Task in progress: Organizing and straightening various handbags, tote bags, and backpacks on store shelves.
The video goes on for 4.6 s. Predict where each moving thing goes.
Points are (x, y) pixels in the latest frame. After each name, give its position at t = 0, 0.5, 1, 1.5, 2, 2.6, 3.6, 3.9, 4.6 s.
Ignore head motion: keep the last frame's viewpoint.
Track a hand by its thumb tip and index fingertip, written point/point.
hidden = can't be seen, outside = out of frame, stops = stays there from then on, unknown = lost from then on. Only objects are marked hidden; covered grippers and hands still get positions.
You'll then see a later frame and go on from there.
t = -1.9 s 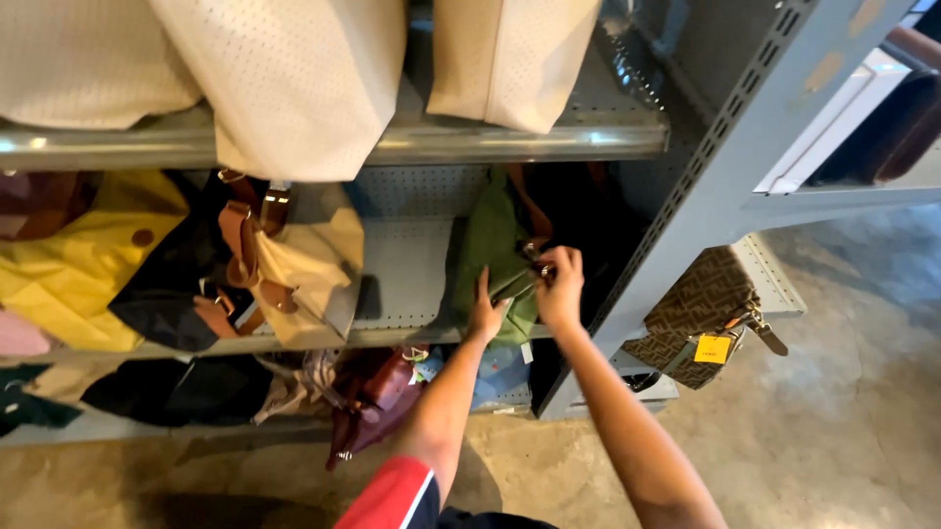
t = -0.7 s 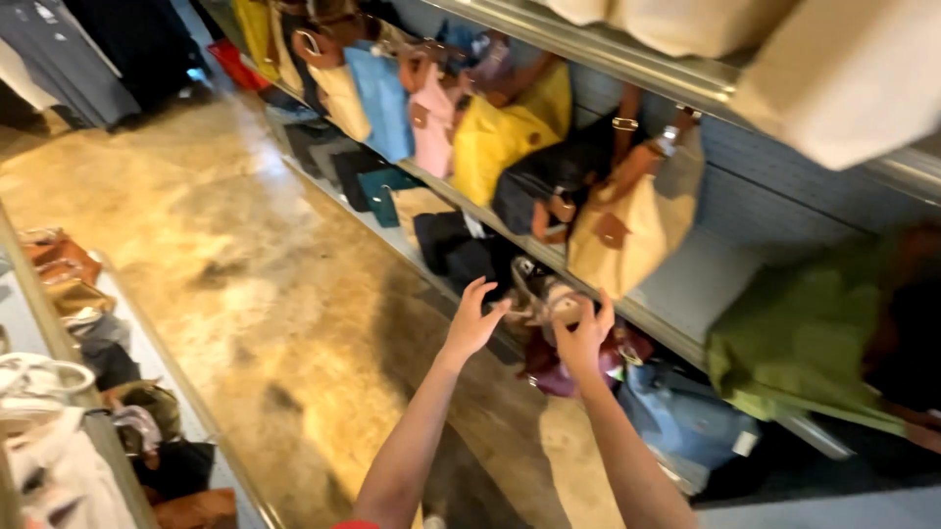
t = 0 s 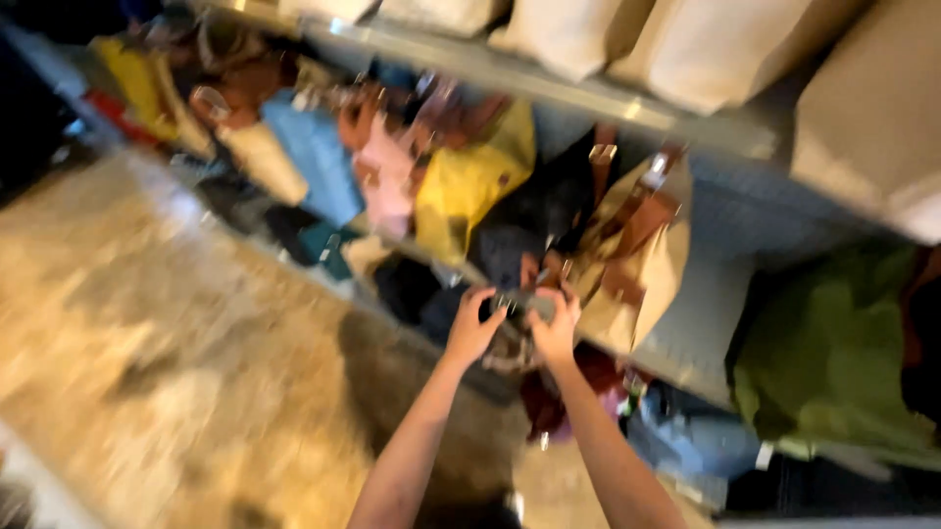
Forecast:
olive green shoulder bag: (831, 360) (831, 360) (831, 360) (831, 360) (831, 360) (831, 360) (791, 335) (786, 333) (654, 308)
black shoulder bag with brown strap: (532, 220) (533, 203) (531, 195) (516, 218) (492, 345) outside outside outside (901, 494)
tan shoulder bag with brown strap: (635, 257) (635, 257) (635, 257) (635, 257) (635, 257) (635, 257) (635, 257) (635, 257) (581, 250)
left hand: (503, 313)/(491, 292) (504, 257)/(516, 219) (506, 252)/(505, 236) (500, 304)/(508, 288) (456, 345)/(492, 365) (526, 469)/(561, 499) (816, 409)/(829, 393) (790, 434)/(852, 399) (622, 317)/(635, 311)
right hand: (529, 313)/(540, 295) (538, 271)/(545, 258) (504, 253)/(557, 252) (517, 266)/(533, 270) (516, 400)/(527, 392) outside outside outside outside

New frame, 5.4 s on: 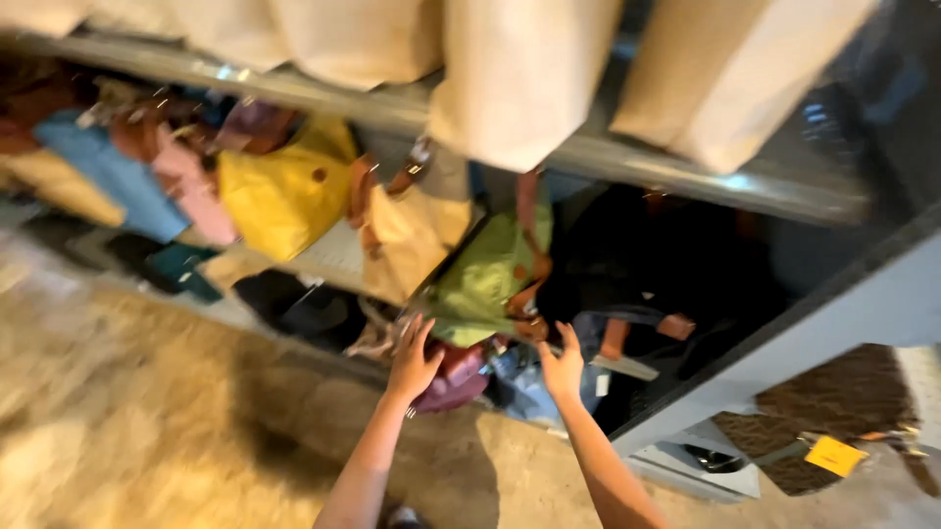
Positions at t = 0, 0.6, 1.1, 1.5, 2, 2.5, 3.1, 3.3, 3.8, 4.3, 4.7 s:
left hand: (443, 355)/(433, 320) (216, 390)/(206, 364) (154, 358)/(142, 335) (148, 290)/(135, 271) (41, 257)/(30, 239) (14, 208)/(5, 191) (44, 149)/(53, 142) (48, 148)/(61, 138) (11, 148)/(43, 146) (42, 219)/(72, 229) outside/(16, 264)
right hand: (543, 337)/(564, 320) (326, 345)/(337, 325) (265, 317)/(271, 302) (211, 273)/(214, 259) (113, 246)/(111, 233) (26, 208)/(33, 197) (46, 151)/(77, 144) (42, 139)/(71, 130) (24, 147)/(43, 147) outside outside

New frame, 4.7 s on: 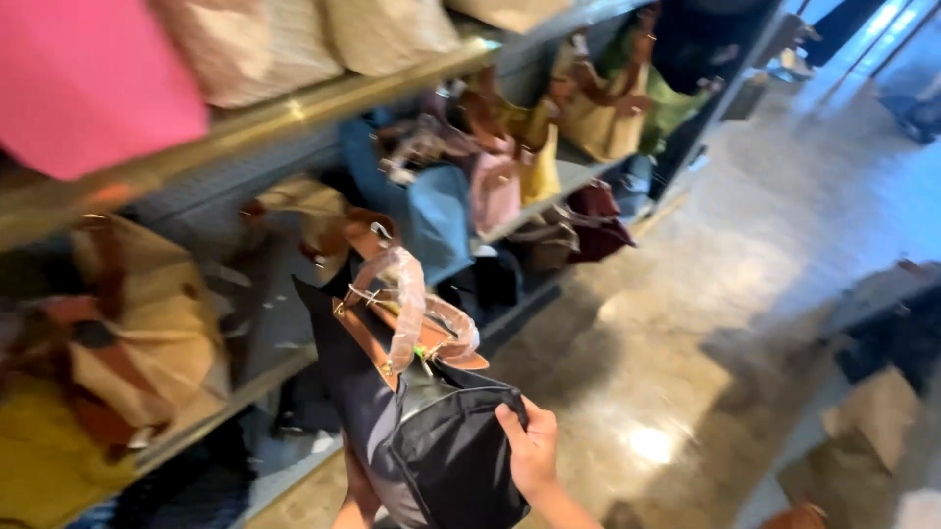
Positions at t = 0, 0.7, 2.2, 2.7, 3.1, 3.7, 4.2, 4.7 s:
olive green shoulder bag: (665, 103) (665, 103) (665, 103) (665, 103) (665, 103) (665, 103) (665, 103) (625, 88)
black tote with plastic-wrapped handles: (426, 426) (670, 326) (802, 99) (726, 85) (726, 78) (705, 63) (683, 62) (676, 79)
left hand: (353, 426)/(380, 409) (554, 320)/(579, 313) (686, 147)/(707, 144) (620, 136)/(622, 127) (622, 123)/(621, 114) (594, 112)/(593, 100) (614, 131)/(598, 122) (589, 143)/(579, 125)
right hand: (499, 407)/(493, 406) (720, 349)/(707, 346) (842, 92)/(836, 95) (759, 68)/(750, 71) (738, 72)/(728, 76) (743, 24)/(735, 27) (706, 68)/(710, 51) (682, 96)/(680, 93)

